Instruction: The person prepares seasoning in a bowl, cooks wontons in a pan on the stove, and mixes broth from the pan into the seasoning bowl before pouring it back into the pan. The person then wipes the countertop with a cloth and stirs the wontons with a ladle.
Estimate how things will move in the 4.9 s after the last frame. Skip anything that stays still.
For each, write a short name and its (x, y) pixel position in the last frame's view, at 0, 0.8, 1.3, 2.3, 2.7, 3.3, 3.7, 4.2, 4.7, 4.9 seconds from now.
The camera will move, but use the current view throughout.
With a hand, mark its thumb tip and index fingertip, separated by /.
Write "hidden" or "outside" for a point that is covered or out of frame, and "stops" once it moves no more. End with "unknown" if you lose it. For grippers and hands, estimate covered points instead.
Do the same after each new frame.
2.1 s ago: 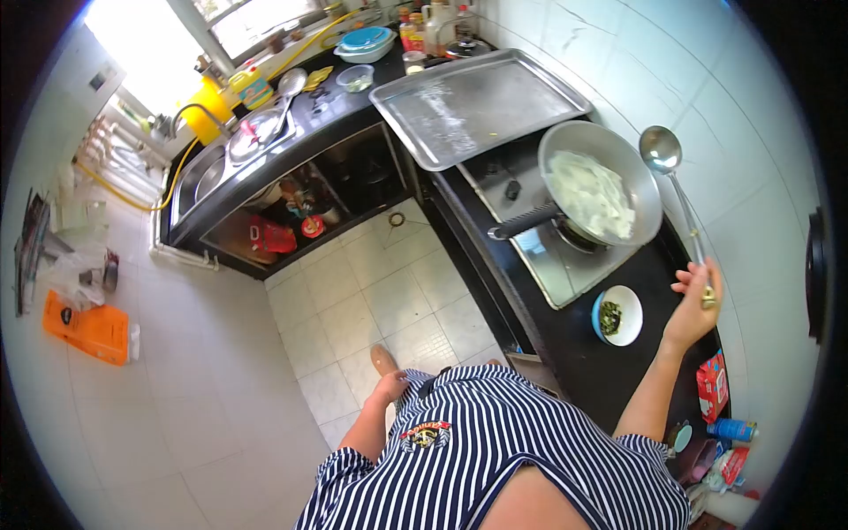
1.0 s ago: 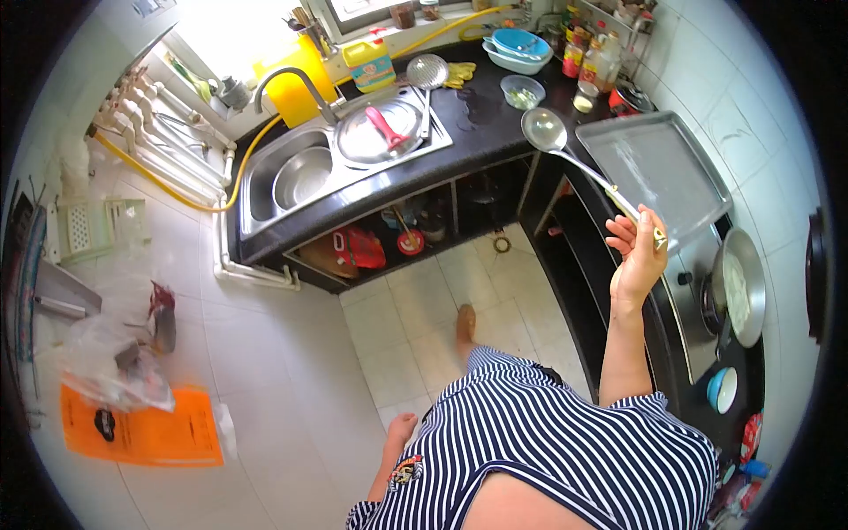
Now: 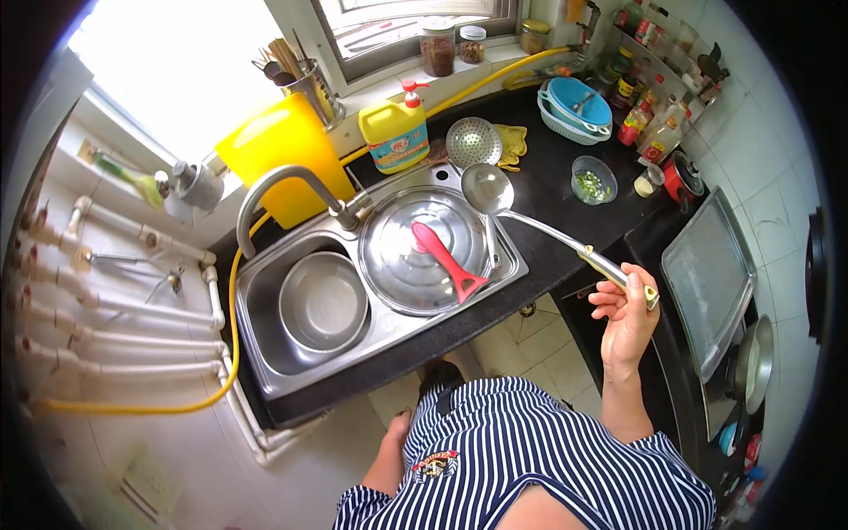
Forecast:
steel ladle with yellow-trimmed handle: (554, 235) (492, 195) (470, 187) (671, 421) (685, 494) (740, 496) (769, 430) (769, 399) (775, 406) (773, 421)
left hand: (410, 405)/(408, 409) (382, 395)/(382, 402) (381, 387)/(380, 395) (436, 415)/(428, 412) (494, 417)/(491, 415) (577, 412)/(574, 408) (597, 401)/(593, 399) (568, 427)/(564, 424) (599, 462)/(595, 457) (614, 481)/(608, 478)
right hand: (637, 275)/(625, 263) (579, 230)/(568, 224) (549, 221)/(541, 215) (685, 481)/(683, 470) outside unknown

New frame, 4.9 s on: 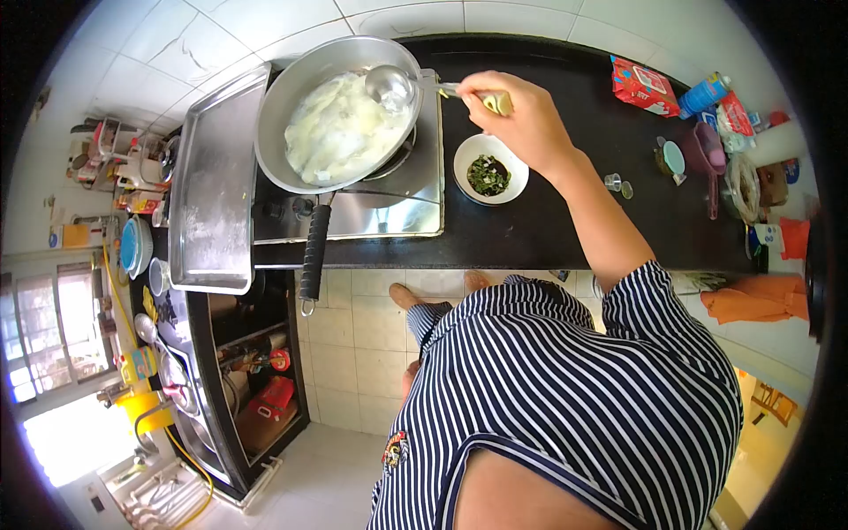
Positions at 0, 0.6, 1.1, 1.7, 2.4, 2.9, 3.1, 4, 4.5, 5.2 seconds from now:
steel ladle with yellow-trimmed handle: (435, 87) (391, 97) (439, 55) (427, 93) (415, 101) (420, 91) (420, 92) (446, 64) (422, 95) (556, 118)
left hand: (420, 364)/(419, 362) (435, 388)/(434, 385) (434, 388)/(434, 385) (429, 378)/(428, 375) (430, 380)/(429, 377) (431, 380)/(431, 376) (432, 381)/(431, 377) (431, 369)/(430, 365) (416, 373)/(415, 366) (431, 365)/(431, 362)
right hand: (468, 101)/(464, 89) (443, 141)/(437, 127) (507, 47)/(501, 45) (459, 75)/(457, 74) (446, 90)/(443, 87) (449, 74)/(449, 76) (447, 75)/(447, 78) (510, 39)/(499, 43) (462, 117)/(456, 106) (621, 174)/(613, 161)

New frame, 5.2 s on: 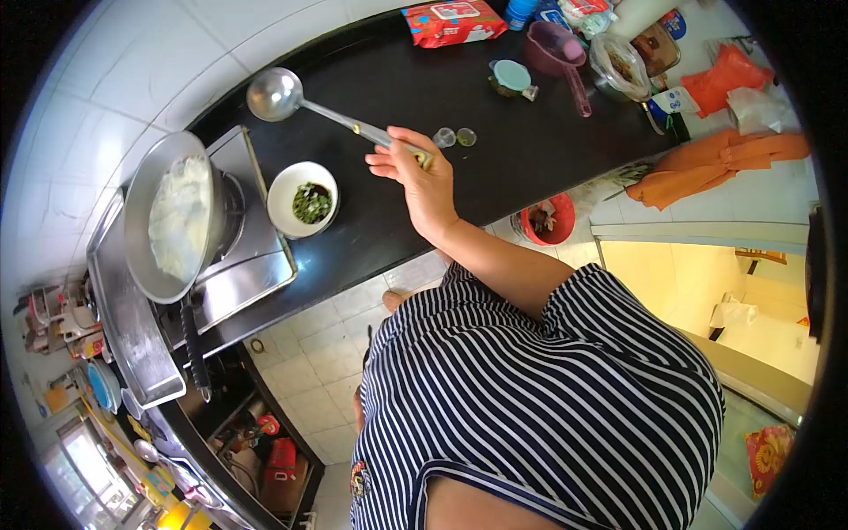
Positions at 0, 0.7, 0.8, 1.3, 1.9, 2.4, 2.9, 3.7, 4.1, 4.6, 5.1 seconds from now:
steel ladle with yellow-trimmed handle: (337, 117) (391, 140) (388, 132) stops
small clear plastic seasoning cup with hinged lid: (530, 93) (530, 93) (530, 93) (525, 100) (450, 207) (375, 234) (322, 250) (299, 229) (286, 233) (280, 226) (281, 222)
left hand: (371, 385)/(371, 381) (401, 328)/(402, 328) (408, 331)/(409, 332) (422, 322)/(421, 326) (444, 210)/(437, 200) (380, 233)/(366, 221) (327, 256)/(314, 237) (308, 242)/(279, 223) (289, 229)/(262, 218) (290, 227)/(259, 217) (288, 235)/(269, 216)
right hand: (396, 143)/(388, 131) (473, 158)/(467, 142) (501, 131)/(506, 123) (524, 111)/(531, 92) (462, 216)/(434, 191) (389, 236)/(359, 220) (339, 243)/(301, 235) (302, 240)/(290, 219) (296, 231)/(278, 218) (290, 228)/(270, 209) (279, 184)/(268, 194)

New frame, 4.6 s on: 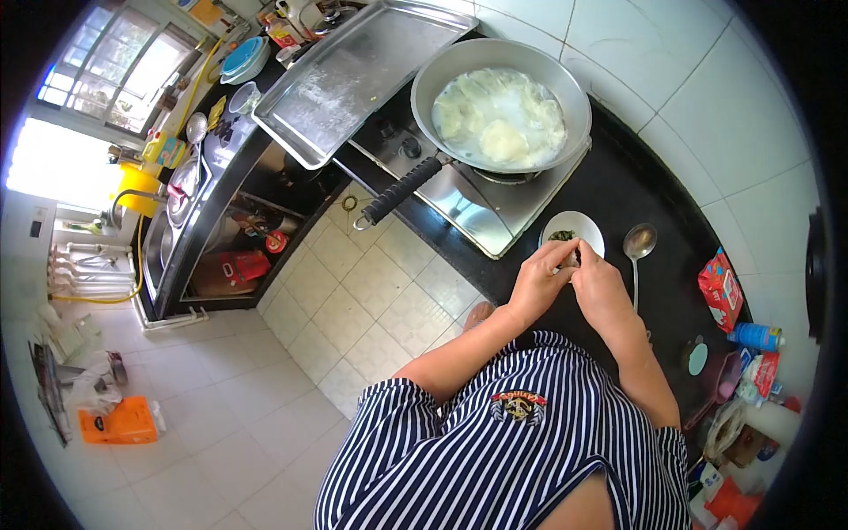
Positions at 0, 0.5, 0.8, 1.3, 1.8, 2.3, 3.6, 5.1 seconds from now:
small clear plastic seasoning cup with hinged lid: (572, 258) (577, 262) (581, 261) (594, 260) (579, 251) (580, 244) (661, 382) (679, 375)
left hand: (575, 269)/(576, 237) (570, 272)/(576, 243) (577, 265)/(581, 241) (587, 264)/(589, 248) (500, 253)/(502, 241) (500, 274)/(504, 263) (547, 304)/(547, 296) (515, 436)/(510, 438)
right hand: (576, 271)/(582, 243) (616, 256)/(599, 241) (591, 277)/(598, 248) (602, 273)/(612, 250) (583, 256)/(588, 239) (588, 253)/(586, 236) (666, 383)/(673, 386) (650, 408)/(659, 402)

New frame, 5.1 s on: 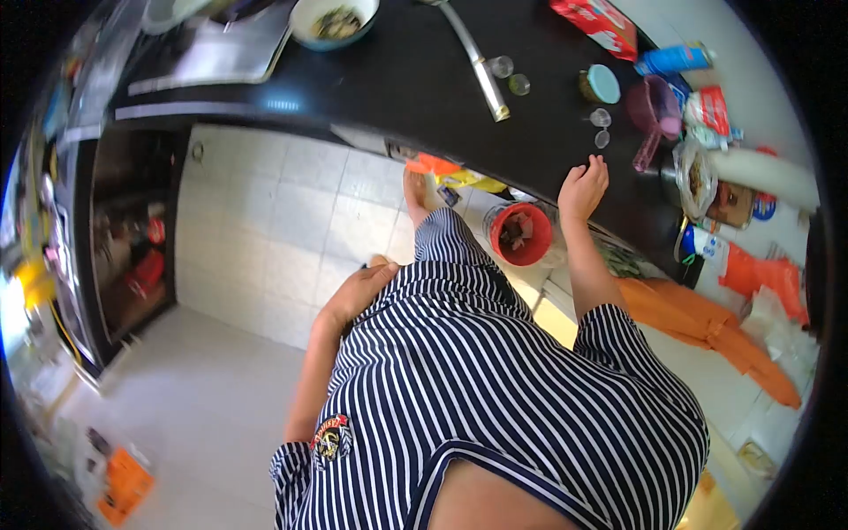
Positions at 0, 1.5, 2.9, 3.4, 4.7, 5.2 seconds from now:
left hand: (393, 264)/(399, 273) (442, 341)/(413, 343) (417, 345)/(410, 345) (347, 348)/(349, 344) (316, 252)/(316, 245) (292, 231)/(291, 223)
right hand: (579, 164)/(588, 154) (576, 149)/(582, 152) (590, 145)/(595, 144) (571, 172)/(579, 163) (588, 177)/(594, 164) (485, 124)/(508, 112)

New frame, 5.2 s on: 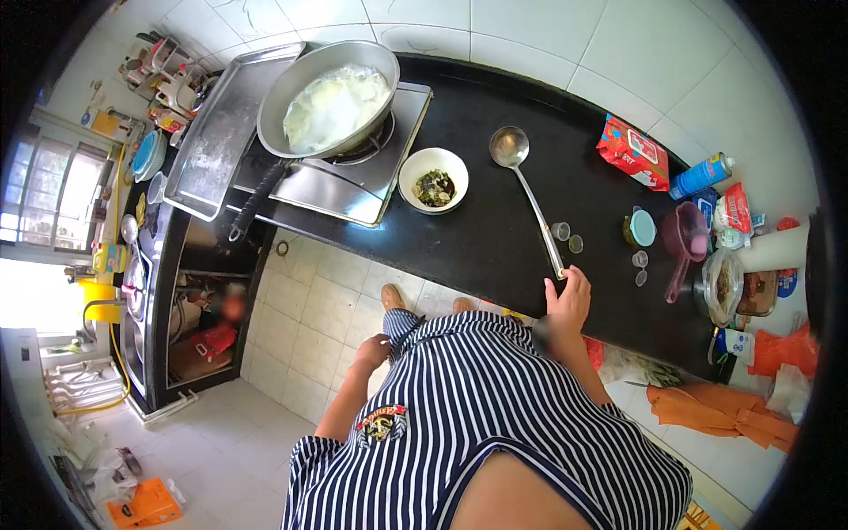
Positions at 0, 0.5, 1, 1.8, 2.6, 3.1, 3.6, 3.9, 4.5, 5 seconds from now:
steel ladle with yellow-trimmed handle: (531, 199) (529, 193) (530, 147) (369, 75) (328, 95) (319, 100) (349, 112) (329, 147) (317, 104) (373, 80)
left hand: (387, 344)/(386, 336) (374, 351)/(376, 345) (315, 346)/(312, 350) (316, 394)/(328, 387) (323, 406)/(333, 380) (320, 396)/(331, 392) (326, 399)/(335, 380) (325, 398)/(334, 388) (315, 392)/(325, 387) (311, 389)/(321, 383)
right hand: (550, 280)/(567, 269) (548, 256)/(551, 246) (577, 169)/(576, 167) (372, 86)/(370, 76) (328, 80)/(332, 80) (334, 110)/(317, 106) (380, 137)/(358, 126) (351, 169)/(332, 157) (330, 128)/(314, 120) (371, 81)/(378, 73)

